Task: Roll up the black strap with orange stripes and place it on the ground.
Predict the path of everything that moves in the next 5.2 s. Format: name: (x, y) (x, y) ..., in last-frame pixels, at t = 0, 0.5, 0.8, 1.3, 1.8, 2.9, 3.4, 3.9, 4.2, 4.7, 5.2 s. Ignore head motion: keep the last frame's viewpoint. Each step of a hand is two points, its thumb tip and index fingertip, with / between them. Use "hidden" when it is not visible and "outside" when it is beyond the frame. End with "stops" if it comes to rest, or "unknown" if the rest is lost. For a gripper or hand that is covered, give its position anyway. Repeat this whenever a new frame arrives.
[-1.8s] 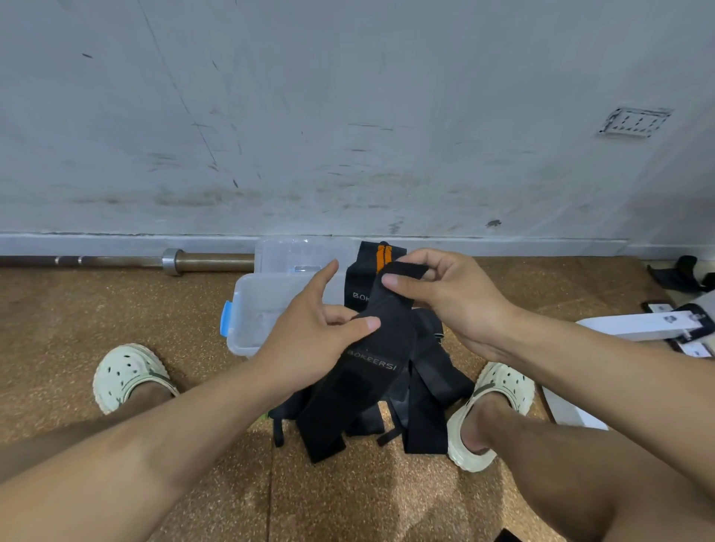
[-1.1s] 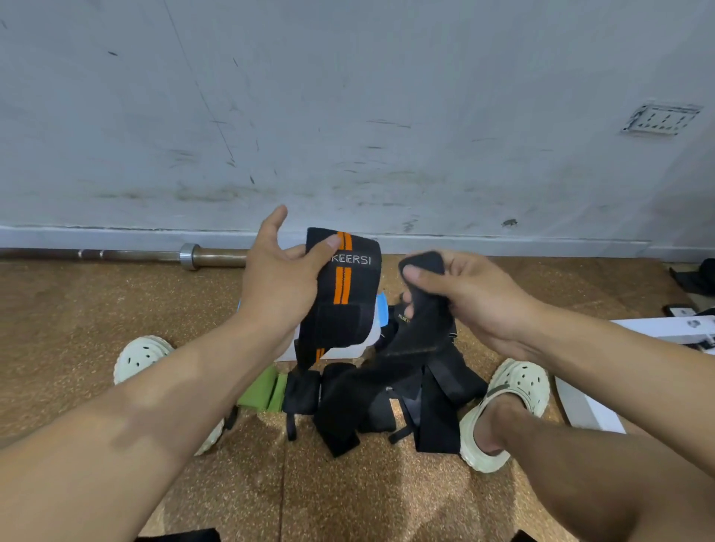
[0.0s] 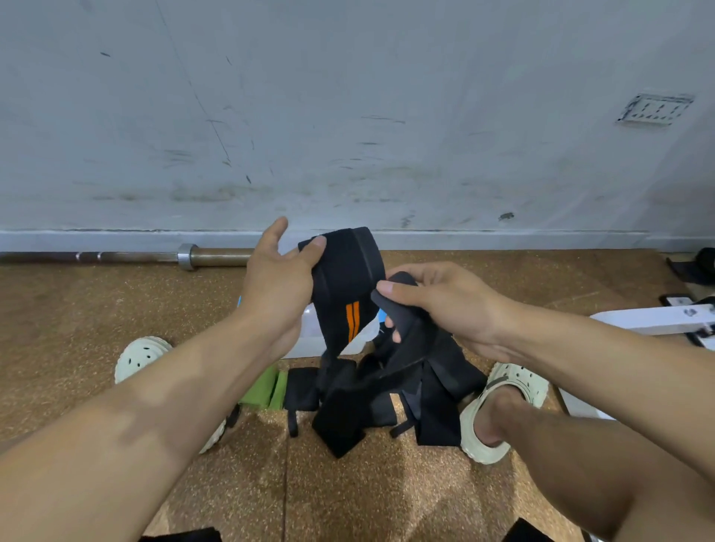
black strap with orange stripes: (346, 285) (347, 296) (333, 276) (334, 282) (333, 265) (342, 250) (326, 249) (323, 287) (361, 330) (358, 328) (360, 340)
black strap with grey lettering: (385, 363) (381, 357) (380, 377) (371, 360) (354, 379) (352, 371) (365, 373) (330, 413) (326, 434) (323, 445) (313, 456)
left hand: (320, 240)/(280, 217) (340, 254)/(295, 209) (305, 235)/(263, 213) (316, 254)/(265, 209) (311, 243)/(264, 199) (343, 265)/(272, 182) (324, 255)/(243, 188) (313, 220)/(256, 201) (391, 293)/(320, 215) (362, 272)/(340, 236) (369, 285)/(355, 258)
right hand: (380, 284)/(372, 291) (389, 251)/(381, 269) (372, 286)/(366, 295) (384, 260)/(376, 275) (361, 298)/(360, 298) (372, 307)/(360, 297) (367, 303)/(361, 296) (395, 315)/(382, 309) (403, 246)/(397, 253) (377, 277)/(367, 267) (386, 279)/(380, 259)

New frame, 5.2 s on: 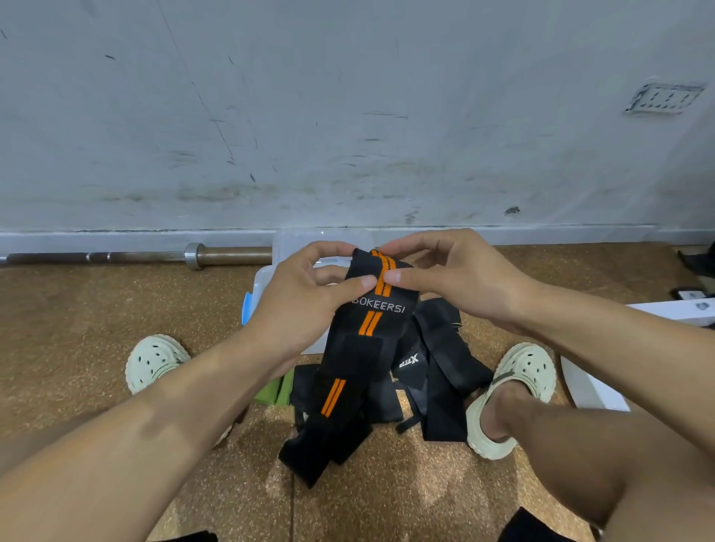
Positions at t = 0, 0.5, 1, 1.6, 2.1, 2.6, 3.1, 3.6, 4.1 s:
black strap with orange stripes: (363, 335) (360, 319) (350, 306) (365, 306) (363, 311) (376, 315) (371, 307) (365, 325) (364, 339)
black strap with grey lettering: (318, 449) (321, 450) (320, 440) (326, 441) (319, 450) (323, 448) (321, 453) (331, 486) (324, 505)
left hand: (372, 280)/(358, 254) (372, 263)/(355, 250) (364, 282)/(360, 236) (364, 260)/(369, 242) (370, 268)/(363, 238) (371, 246)/(374, 265) (370, 278)/(366, 246) (377, 297)/(362, 250) (372, 284)/(372, 260)
right hand: (388, 275)/(382, 255) (389, 274)/(374, 279) (381, 265)/(397, 264) (383, 277)/(396, 256) (371, 290)/(373, 250) (376, 274)/(387, 252) (390, 291)/(383, 249) (378, 294)/(377, 248) (383, 289)/(372, 258)

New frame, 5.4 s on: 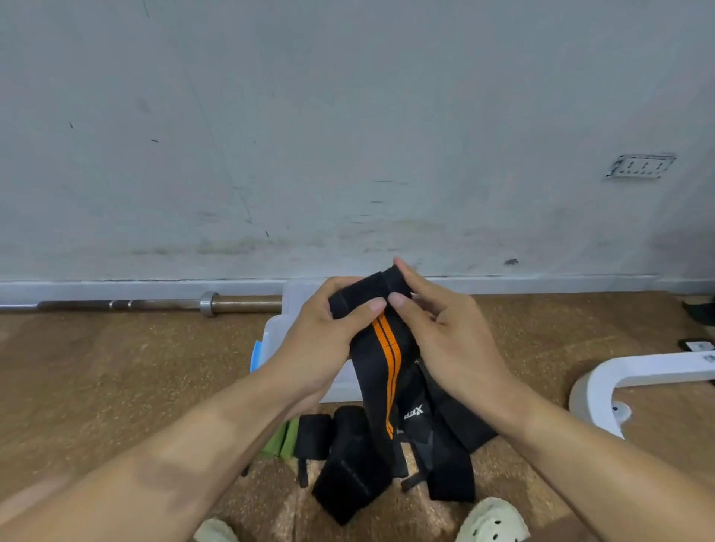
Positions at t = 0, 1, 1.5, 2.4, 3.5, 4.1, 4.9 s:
black strap with orange stripes: (380, 330) (376, 345) (375, 343) (381, 338) (387, 328) stops
black strap with grey lettering: (350, 481) (344, 454) (344, 452) (352, 451) (360, 445) (357, 431) (360, 407)
left hand: (382, 301)/(376, 289) (379, 322)/(381, 305) (385, 344)/(375, 306) (390, 334)/(379, 318) (383, 314)/(385, 308) (387, 341)/(380, 313) (385, 341)/(383, 311)
right hand: (395, 293)/(394, 252) (399, 332)/(399, 301) (399, 330)/(393, 309) (388, 341)/(394, 301) (403, 329)/(405, 293) (402, 326)/(393, 307) (399, 339)/(394, 288)

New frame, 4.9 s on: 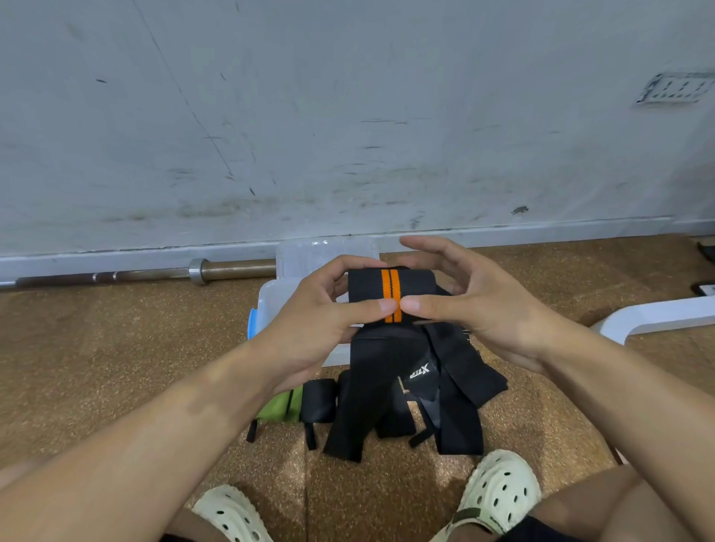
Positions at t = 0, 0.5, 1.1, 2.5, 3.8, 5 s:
black strap with orange stripes: (391, 293) (391, 288) (384, 289) (382, 298) (380, 303) (386, 294)
black strap with grey lettering: (365, 386) (361, 381) (369, 372) (380, 375) (377, 378) (383, 373)
left hand: (391, 310)/(386, 273) (398, 293)/(395, 271) (385, 298)/(382, 272) (394, 325)/(382, 257) (416, 309)/(389, 285) (386, 289)/(381, 264)
right hand: (408, 307)/(398, 246) (403, 317)/(402, 262) (397, 323)/(394, 255) (402, 299)/(388, 281) (390, 342)/(392, 271) (401, 312)/(401, 265)

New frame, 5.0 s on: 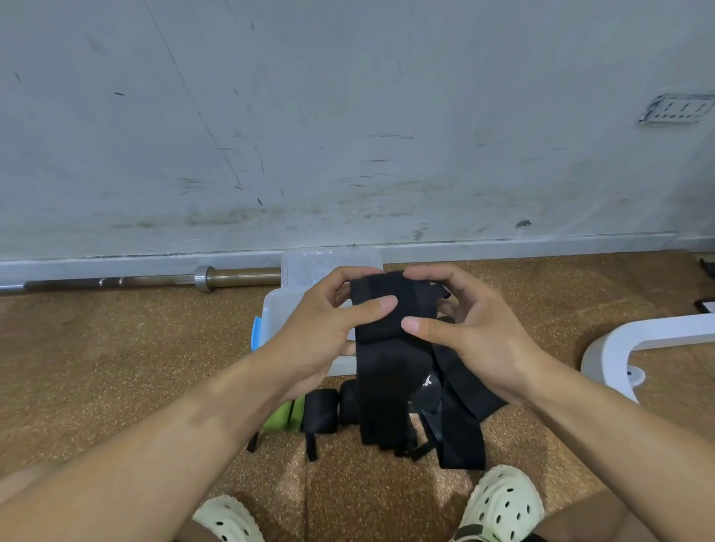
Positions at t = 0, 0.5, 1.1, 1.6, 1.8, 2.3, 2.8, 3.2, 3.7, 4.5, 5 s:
black strap with orange stripes: (393, 307) (391, 306) (386, 323) (385, 313) (384, 311) (384, 315) (390, 311) (394, 310) (390, 317) (332, 356) (343, 365)
black strap with grey lettering: (389, 386) (393, 375) (391, 407) (390, 402) (391, 390) (382, 403) (388, 383) (394, 360) hidden hidden hidden
left hand: (393, 303)/(388, 277) (393, 297)/(389, 275) (394, 315)/(388, 295) (401, 330)/(382, 285) (407, 318)/(384, 282) (398, 334)/(382, 279) (386, 301)/(380, 281) (388, 296)/(390, 288) (384, 294)/(382, 280) (311, 306)/(317, 329) (302, 302)/(276, 297)
right hand: (407, 326)/(408, 279) (408, 313)/(410, 266) (397, 347)/(397, 286) (413, 303)/(394, 287) (410, 307)/(402, 280) (406, 298)/(385, 291) (411, 306)/(403, 273) (411, 312)/(411, 272) (400, 319)/(408, 272) (322, 363)/(325, 327) (336, 363)/(375, 315)

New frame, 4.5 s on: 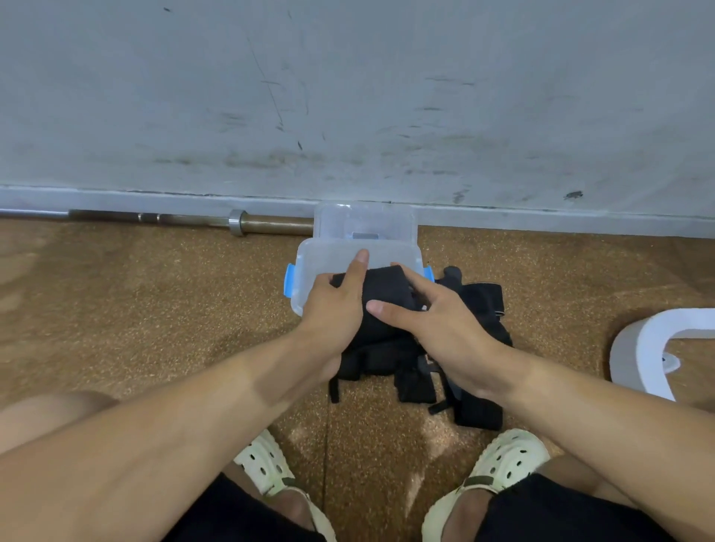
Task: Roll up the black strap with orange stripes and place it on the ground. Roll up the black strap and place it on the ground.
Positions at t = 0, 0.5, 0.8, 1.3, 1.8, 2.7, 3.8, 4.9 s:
black strap with orange stripes: (382, 300) (385, 313) (356, 396) (303, 412) (300, 401) (315, 401) stops
plain black strap: (414, 382) (414, 382) (414, 382) (414, 382) (414, 382) (414, 382) (414, 382) (400, 335)
left hand: (361, 249)/(362, 275) (351, 245)/(321, 240) (335, 271)/(316, 225) (309, 304)/(310, 271) (310, 288)/(310, 254) (387, 306)/(387, 268) (414, 306)/(419, 272) (420, 298)/(430, 242)
right hand: (371, 305)/(375, 271) (379, 309)/(417, 270) (341, 391)/(372, 343) (296, 403)/(318, 384) (299, 387)/(324, 367) (399, 343)/(403, 331) (456, 325)/(455, 324) (485, 323)/(496, 296)

